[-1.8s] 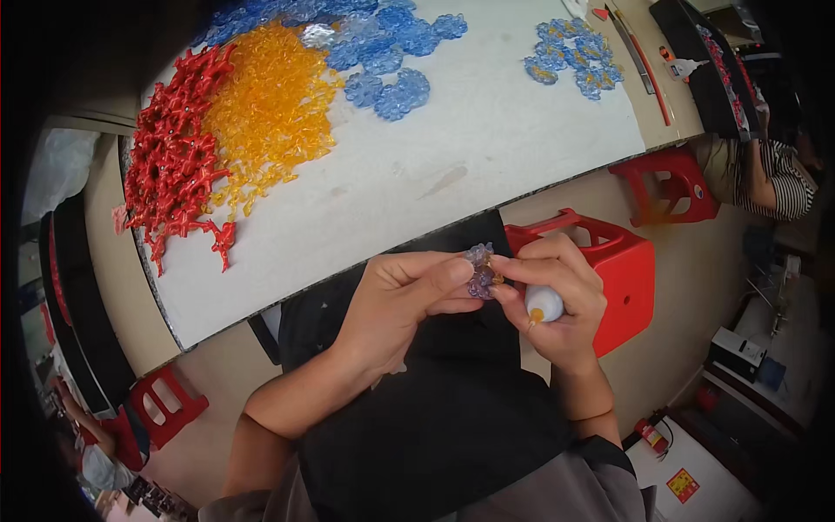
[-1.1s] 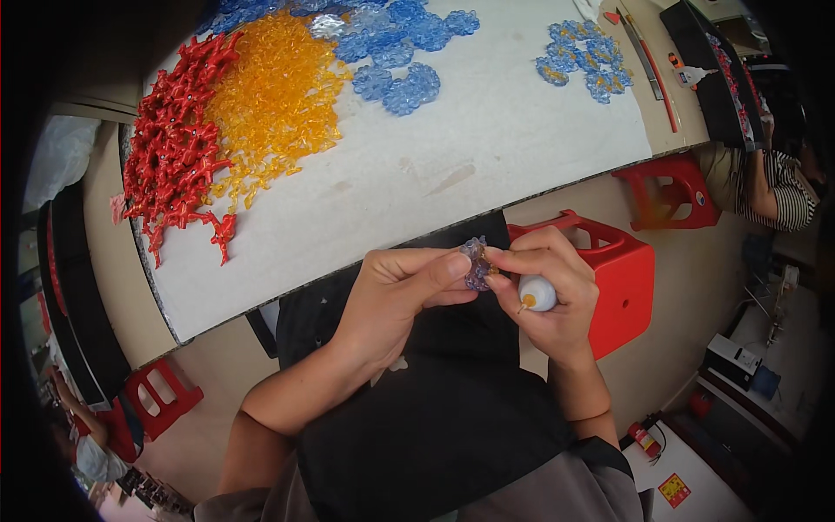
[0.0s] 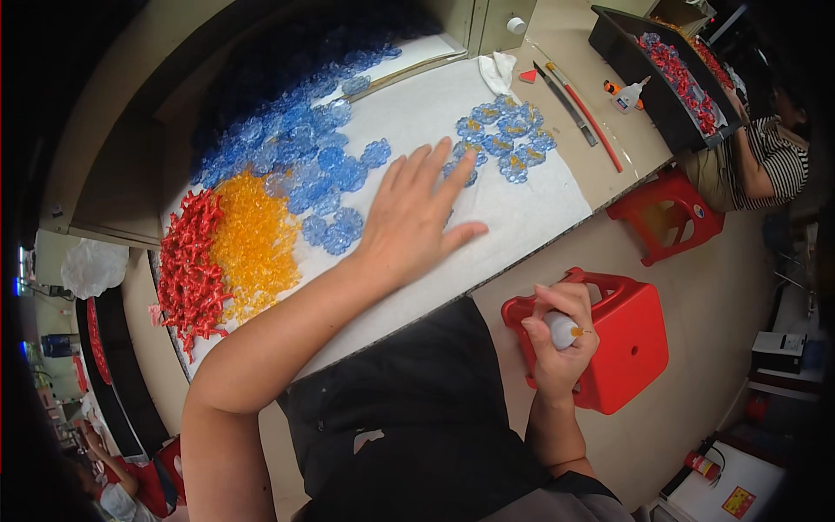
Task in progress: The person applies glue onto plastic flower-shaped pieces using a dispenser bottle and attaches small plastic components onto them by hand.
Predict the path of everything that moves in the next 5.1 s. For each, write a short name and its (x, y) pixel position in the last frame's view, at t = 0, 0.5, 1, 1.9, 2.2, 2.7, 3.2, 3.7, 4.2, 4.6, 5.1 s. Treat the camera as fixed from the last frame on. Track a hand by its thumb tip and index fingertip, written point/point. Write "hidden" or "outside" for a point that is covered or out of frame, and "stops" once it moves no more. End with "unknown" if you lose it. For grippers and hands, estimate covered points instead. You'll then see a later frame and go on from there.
white glue bottle with orange nozzle: (562, 330) (562, 322) (545, 326) (508, 179) (505, 180) (494, 202) (525, 218) (516, 146) (495, 184) (487, 268) (494, 280)
blue plastic flower: (459, 172) (463, 171) (466, 169) (466, 176) (471, 176) (467, 199) (438, 203) (422, 212) stops
blue plastic flower with yellow piece: (452, 148) (452, 148) (452, 148) (452, 148) (452, 148) (452, 148) (452, 148) (452, 148) (450, 161) (438, 218) (448, 245)
left hand: (477, 227)/(477, 155) (534, 169)/(534, 121) (385, 166)/(391, 137) (456, 185)/(448, 164) (462, 187)/(454, 166) (457, 209)/(448, 197) (427, 209)/(430, 190) (424, 147)/(419, 139) (441, 163)/(430, 163) (425, 223)/(415, 230) (439, 268)/(436, 240)
right hand: (516, 320)/(538, 292) (524, 313)/(541, 290) (517, 326)/(557, 290) (494, 181)/(492, 158) (491, 187)/(487, 168) (482, 209)/(490, 188) (498, 206)/(506, 203) (488, 152)/(502, 144) (470, 181)/(482, 163) (441, 260)/(475, 233) (460, 259)/(472, 243)

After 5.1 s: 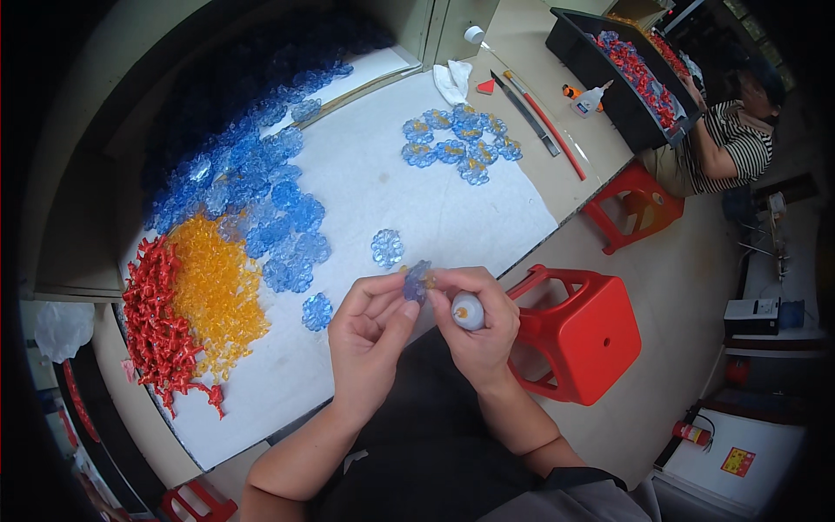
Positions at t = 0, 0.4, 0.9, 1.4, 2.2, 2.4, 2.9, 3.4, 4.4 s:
white glue bottle with orange nozzle: (467, 311) (474, 306) (496, 315) (486, 319) (472, 312) (470, 304) (463, 296) (456, 288) (557, 243)
blue plastic flower with yellow piece: (417, 281) (423, 291) (422, 303) (428, 305) (419, 301) (416, 296) (411, 292) (413, 285) hidden
left hand: (410, 304)/(403, 275) (418, 311)/(408, 270) (410, 316)/(421, 271) (424, 330)/(428, 278) (413, 316)/(419, 272) (410, 312)/(415, 271) (406, 309)/(407, 270) (407, 297)/(409, 259) (458, 130)/(474, 125)
right hand: (431, 292)/(442, 277) (433, 299)/(441, 276) (451, 310)/(462, 293) (444, 314)/(455, 300) (431, 304)/(444, 302) (431, 301)/(441, 299) (423, 290)/(438, 292) (422, 284)/(443, 283) (527, 231)/(540, 226)

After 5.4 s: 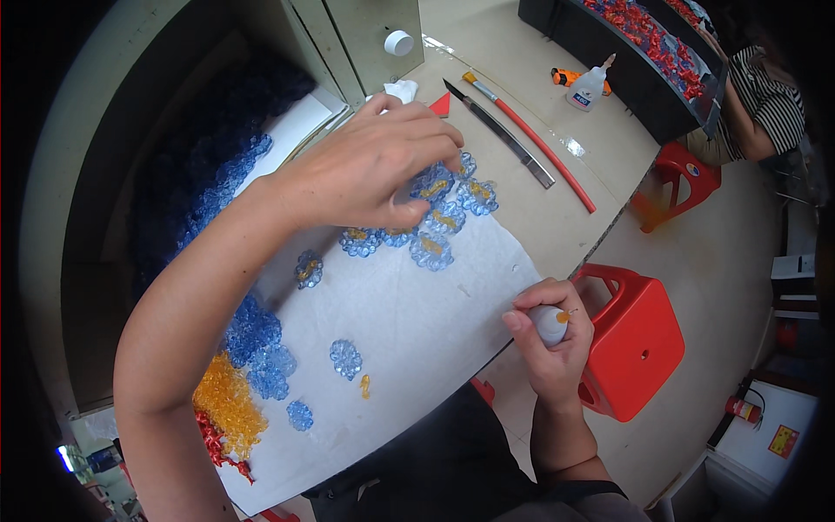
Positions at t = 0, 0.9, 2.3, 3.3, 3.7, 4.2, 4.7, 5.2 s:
white glue bottle with orange nozzle: hidden (431, 404) (413, 396) (455, 352) (457, 329) (430, 331) (389, 355) (394, 394)
blue plastic flower with yellow piece: (308, 269) (308, 269) (308, 269) (308, 269) (308, 269) (307, 256) (323, 364) (337, 412)
blue plastic flower: (432, 184) (360, 397) (354, 398) (329, 425) stops
small yellow plastic piece: (433, 188) (367, 398) (373, 399) (394, 357) (387, 366) stops
left hand: (409, 202)/(438, 169) (377, 411)/(358, 367) (337, 396)/(346, 368) (320, 426)/(328, 404) (296, 310)/(279, 275) (326, 280)/(313, 237) (334, 380)/(317, 334) (301, 420)/(332, 375)

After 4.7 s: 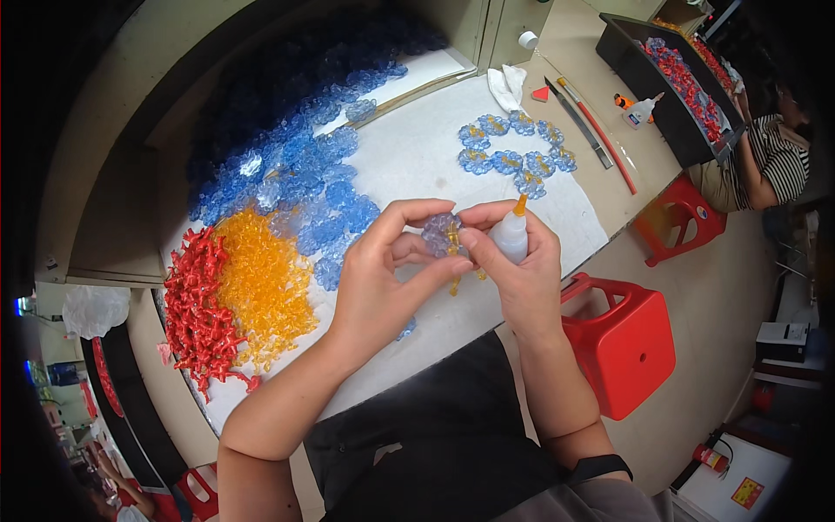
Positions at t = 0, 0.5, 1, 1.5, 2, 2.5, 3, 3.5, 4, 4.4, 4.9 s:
white glue bottle with orange nozzle: (510, 234) (512, 265) (508, 308) (511, 304) (513, 277) (517, 269) (568, 240) (596, 282) (567, 323) (500, 359) (533, 345)
blue plastic flower: (442, 251) (442, 251) (442, 251) (442, 251) (442, 251) (442, 251) (442, 251) (442, 251) (428, 242) (424, 343) (401, 352)
blue plastic flower with yellow piece: (444, 235) (446, 284) (449, 294) (452, 296) (461, 282) (469, 277) (480, 170) (476, 104) stops
left hand: (450, 253)/(444, 209) (414, 280)/(446, 250) (430, 306)/(454, 260) (438, 309)/(454, 268) (445, 283)/(465, 259) (455, 280)/(468, 254) (467, 163)/(477, 151) (456, 133)/(451, 121) (434, 253)/(432, 220) (436, 356)/(444, 315) (397, 351)/(422, 311)
right hand: (463, 235)/(468, 217) (464, 269)/(472, 260) (461, 301)/(476, 285) (461, 299)/(476, 289) (474, 277)/(482, 279) (478, 270)/(488, 271) (527, 230)/(544, 213) (563, 272)/(578, 251) (531, 318)/(551, 289) (486, 372)/(494, 331) (528, 362)/(532, 294)

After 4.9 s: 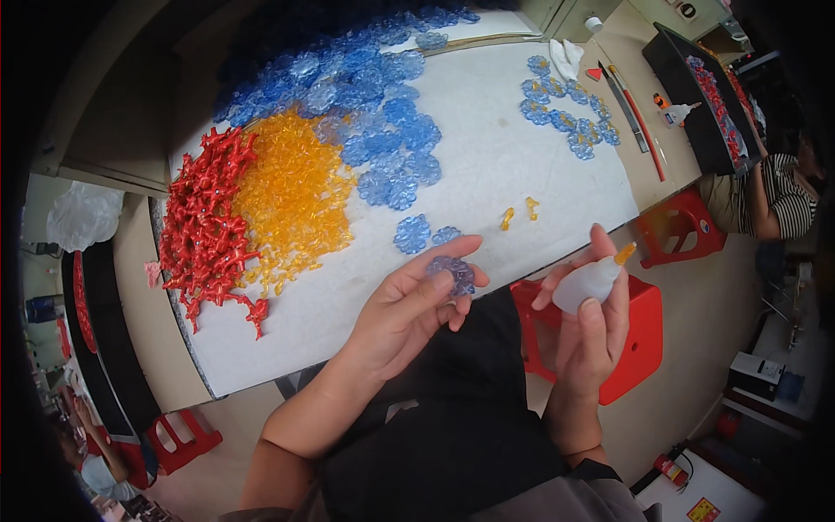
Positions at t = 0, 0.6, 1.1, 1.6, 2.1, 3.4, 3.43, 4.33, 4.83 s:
white glue bottle with orange nozzle: (587, 283) (609, 312) (561, 363) (541, 358) (541, 356) (539, 355) (541, 355) (555, 230) (566, 261)
blue plastic flower: (450, 278) (465, 288) (470, 293) (472, 295) (472, 296) (467, 290) (469, 290) (402, 266) (430, 271)
small yellow plastic piece: (531, 209) (531, 209) (531, 209) (531, 209) (531, 209) (531, 209) (531, 209) (531, 211) (505, 245)
left hand: (446, 275)/(470, 241) (431, 281)/(472, 245) (436, 287)/(482, 259) (440, 289)/(481, 257) (441, 289)/(481, 260) (438, 286)/(474, 254) (438, 286)/(475, 255) (367, 267)/(397, 229) (395, 273)/(429, 235)
right hand: (582, 299)/(589, 235) (610, 334)/(623, 295) (506, 395)/(586, 350) (492, 388)/(560, 347) (493, 385)/(554, 343) (488, 380)/(551, 342) (487, 378)/(551, 340) (538, 225)/(557, 214) (522, 261)/(520, 252)

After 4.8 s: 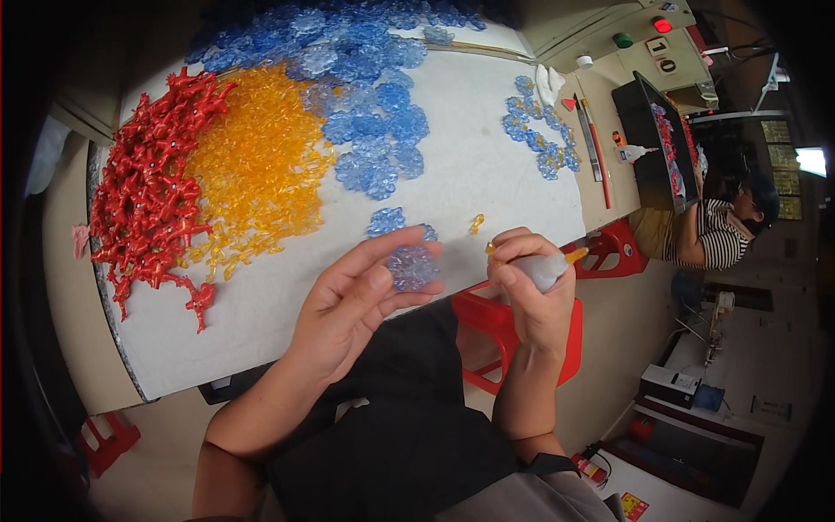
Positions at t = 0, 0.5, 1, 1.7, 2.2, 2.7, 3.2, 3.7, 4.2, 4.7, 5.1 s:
white glue bottle with orange nozzle: (540, 270) (509, 307) (503, 305) (504, 295) (485, 289) (475, 289) (474, 288) (472, 286) (471, 285) (473, 285) hidden
blue plastic flower: (411, 268) (438, 286) (438, 287) (437, 287) (424, 273) (414, 273) stops
small yellow plastic piece: (492, 249) (439, 289) (432, 290) (438, 290) (422, 278) hidden hidden hidden (412, 275) (415, 275) hidden
left hand: (381, 266)/(410, 229) (421, 303)/(436, 256) (423, 305)/(439, 262) (425, 309)/(439, 263) (410, 288)/(426, 252) (403, 285)/(418, 252) stops
right hand: (497, 266)/(498, 257) (458, 296)/(461, 280) (455, 297)/(457, 281) (449, 297)/(457, 284) (435, 285)/(444, 273) (429, 282)/(437, 272) unknown

